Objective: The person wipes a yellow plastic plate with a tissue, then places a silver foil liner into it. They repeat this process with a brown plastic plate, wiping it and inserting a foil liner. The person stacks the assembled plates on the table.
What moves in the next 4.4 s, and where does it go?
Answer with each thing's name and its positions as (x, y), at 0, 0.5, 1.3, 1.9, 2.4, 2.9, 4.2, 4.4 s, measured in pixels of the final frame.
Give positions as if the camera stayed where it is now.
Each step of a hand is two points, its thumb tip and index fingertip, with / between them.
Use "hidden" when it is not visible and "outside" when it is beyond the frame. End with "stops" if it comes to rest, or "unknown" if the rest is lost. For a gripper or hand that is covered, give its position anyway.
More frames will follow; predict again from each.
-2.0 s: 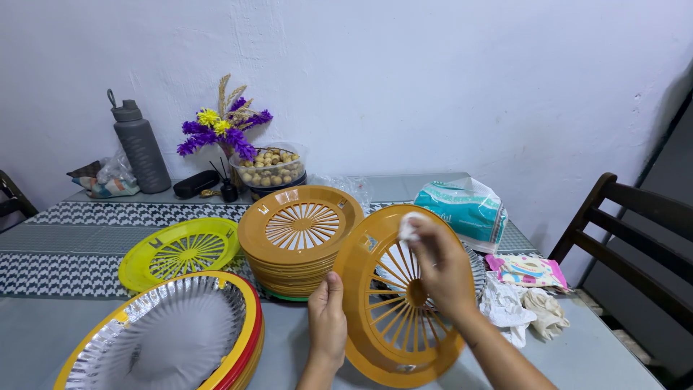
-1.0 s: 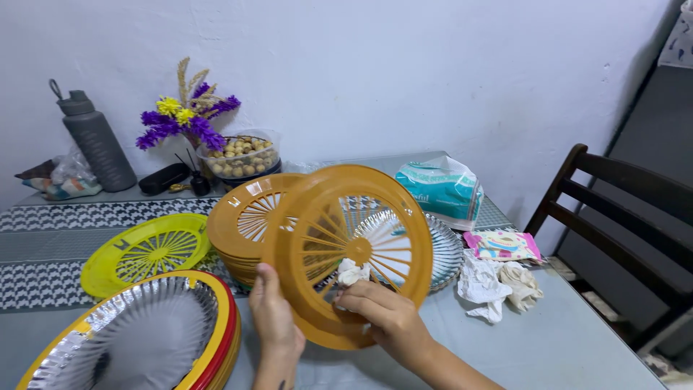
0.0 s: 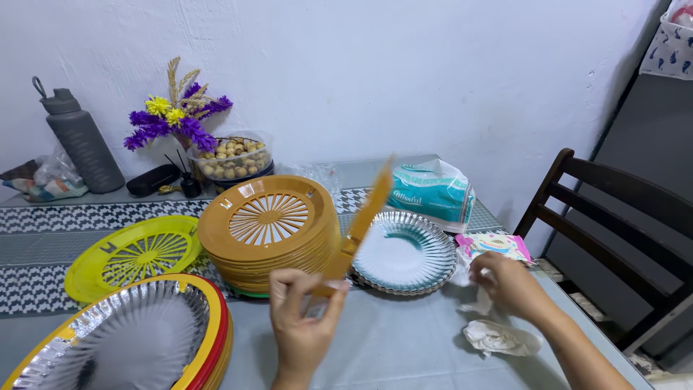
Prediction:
brown plastic plate: (357, 233) (405, 256) (404, 296) (395, 282) (372, 278) (381, 285) (332, 238) (311, 230)
crumpled white tissue: (472, 280) (488, 199) (448, 206) (326, 251) (340, 244) (355, 221) (305, 295) (319, 294)
left hand: (345, 289)/(326, 279) (380, 318)/(391, 316) (337, 289)/(325, 243) (341, 303)/(329, 258) (306, 270)/(319, 254) (294, 269)/(323, 257) (246, 274)/(270, 247) (214, 276)/(239, 246)
right hand: (474, 279)/(472, 271) (509, 188)/(501, 187) (449, 204)/(450, 216) (330, 299)/(311, 260) (331, 280)/(324, 258) (357, 262)/(343, 236) (306, 344)/(293, 306) (333, 328)/(312, 297)

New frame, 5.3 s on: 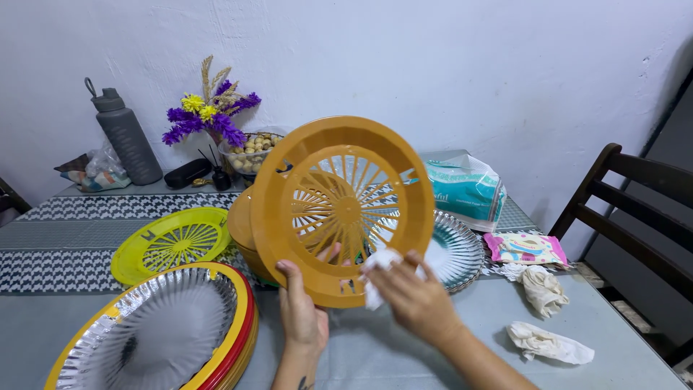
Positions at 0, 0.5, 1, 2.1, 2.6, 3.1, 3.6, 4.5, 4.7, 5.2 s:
brown plastic plate: (345, 211) (348, 215) (365, 229) (364, 211) (328, 200) (326, 201) (332, 193) (278, 190) (283, 188) (289, 188)
crumpled white tissue: (382, 271) (358, 295) (433, 243) (390, 248) (376, 264) (350, 280) (431, 248) (364, 334) (356, 341) (402, 271)
left hand: (279, 263)/(308, 240) (287, 267)/(306, 245) (300, 254)/(324, 239) (329, 263)/(346, 250) (293, 255)/(304, 234) (292, 257)/(304, 233) (306, 260)/(308, 237) (276, 261)/(274, 241) (280, 262)/(278, 239) (282, 259)/(289, 239)
right hand: (392, 291)/(369, 264) (366, 323)/(350, 283) (432, 260)/(421, 240) (367, 317)/(385, 245) (385, 289)/(371, 259) (368, 314)/(348, 282) (432, 258)/(425, 234) (358, 320)/(353, 310) (353, 335)/(345, 329) (414, 276)/(401, 243)

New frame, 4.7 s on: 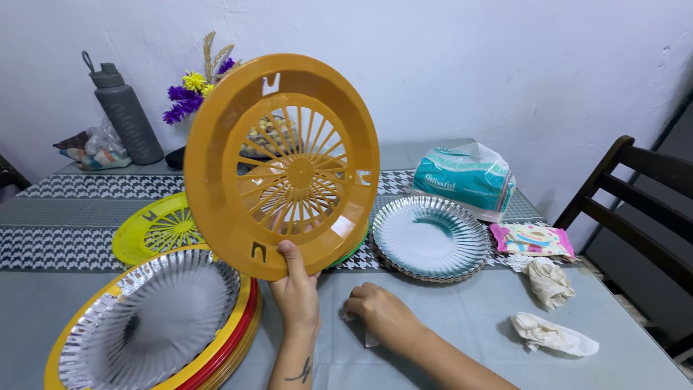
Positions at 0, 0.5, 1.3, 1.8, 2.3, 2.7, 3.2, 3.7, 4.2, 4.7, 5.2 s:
brown plastic plate: (290, 170) (296, 170) (369, 194) (359, 183) (381, 176) (378, 195) (369, 252) (364, 225) (375, 253) (390, 251) (388, 271)
crumpled white tissue: (361, 327) (409, 259) (438, 231) (406, 253) (431, 232) (440, 228) (480, 276) (407, 327) (374, 165) (328, 241) (385, 170)
left hand: (286, 246)/(284, 223) (288, 243)/(295, 224) (332, 243)/(338, 226) (353, 255)/(353, 244) (369, 253)/(355, 244) (349, 250)/(327, 223) (310, 250)/(343, 232) (270, 240)/(312, 214) (316, 255)/(344, 244) (295, 257)/(332, 235) (311, 261)/(347, 234)
right hand: (358, 321)/(350, 315) (422, 263)/(408, 230) (443, 226)/(434, 221) (407, 247)/(404, 237) (434, 228)/(433, 219) (440, 225)/(440, 218) (487, 296)/(490, 275) (415, 314)/(404, 296) (366, 191)/(372, 165) (333, 278)/(325, 260) (380, 192)/(377, 187)

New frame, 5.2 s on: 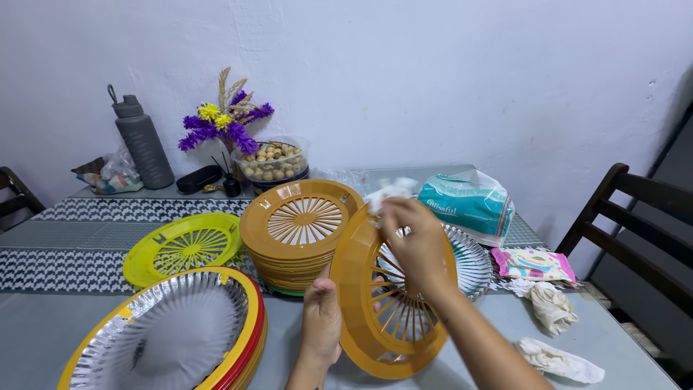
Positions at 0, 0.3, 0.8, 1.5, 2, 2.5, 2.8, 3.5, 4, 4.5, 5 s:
brown plastic plate: (394, 290) (391, 259) (356, 233) (357, 238) (336, 238) (355, 235) (381, 249) (399, 269) (391, 265) (372, 253) (370, 247)
crumpled white tissue: (391, 194) (328, 278) (391, 300) (392, 277) (396, 279) (442, 253) (453, 199) (361, 192) (413, 190) (369, 208) (385, 230)
left hand: (321, 279)/(355, 255) (266, 277)/(327, 245) (275, 263)/(289, 242) (280, 266)/(292, 246) (266, 269)/(278, 249) (275, 264)/(287, 244) (293, 263)/(309, 246) (315, 264)/(333, 247) (312, 264)/(335, 250) (297, 264)/(316, 244) (297, 263)/(319, 247)
right hand: (386, 215)/(384, 210) (324, 321)/(320, 303) (398, 329)/(387, 312) (393, 310)/(387, 284) (387, 319)/(390, 291) (436, 275)/(438, 259) (451, 227)/(448, 200) (350, 234)/(344, 216) (404, 222)/(401, 198) (344, 264)/(356, 220) (366, 286)/(383, 236)

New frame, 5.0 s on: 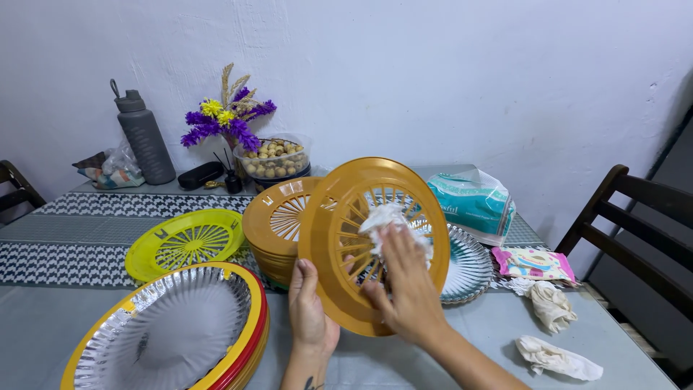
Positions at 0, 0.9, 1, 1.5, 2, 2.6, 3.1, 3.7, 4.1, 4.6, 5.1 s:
brown plastic plate: (375, 245) (390, 252) (393, 259) (457, 254) (433, 268) (341, 230) (318, 216) (346, 227) (381, 241) (406, 256) (416, 272)
crumpled white tissue: (390, 227) (331, 250) (333, 228) (464, 213) (505, 194) (508, 308) (563, 322) stops
silver foil plate liner: (446, 262) (446, 262) (446, 262) (446, 262) (446, 262) (446, 262) (436, 257) (502, 204) (429, 273) (437, 279) (432, 288)
left hand: (302, 260)/(324, 244) (319, 263)/(330, 246) (322, 266)/(337, 247) (385, 297)/(401, 275) (315, 251)/(353, 235) (280, 255)/(286, 239) (264, 258)/(275, 237) (299, 254)/(298, 235) (327, 261)/(318, 241) (351, 273)/(336, 248) (361, 271)/(344, 257)
right hand: (370, 283)/(387, 233) (324, 322)/(326, 271) (321, 291)/(331, 240) (505, 203)/(462, 211) (508, 233)/(504, 208) (503, 323)/(504, 307) (481, 270)/(495, 269) (565, 235)/(562, 241) (493, 266)/(491, 270) (492, 264)/(501, 262) (483, 265)/(497, 264)

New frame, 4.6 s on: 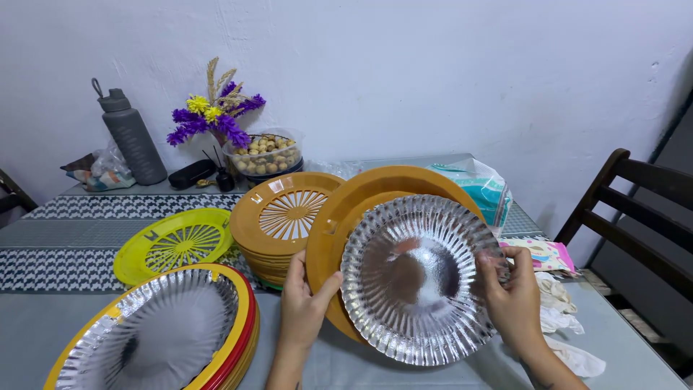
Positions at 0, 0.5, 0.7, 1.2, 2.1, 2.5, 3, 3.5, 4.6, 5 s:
brown plastic plate: (392, 255) (403, 271) (406, 273) (410, 292) (421, 317) (423, 320) (407, 272) (410, 298) (427, 298) (427, 299)
silver foil plate liner: (422, 280) (415, 290) (413, 291) (418, 309) (422, 336) (423, 329) (412, 271) (416, 298) (436, 320) (435, 321)
left hand: (336, 275)/(321, 250) (346, 272)/(329, 258) (342, 273)/(329, 257) (343, 281)/(345, 273) (415, 264)/(414, 235) (415, 267)/(421, 231) (356, 262)/(335, 227) (386, 222)/(383, 224) (384, 219)/(394, 230) (397, 217)/(403, 228)
right hand: (482, 259)/(492, 256) (472, 261)/(487, 259) (467, 263)/(483, 262) (459, 268)/(467, 261) (440, 295)/(436, 269) (439, 278)/(478, 250) (474, 253)/(477, 241) (465, 268)/(474, 225) (495, 283)/(502, 289) (492, 285)/(505, 288)

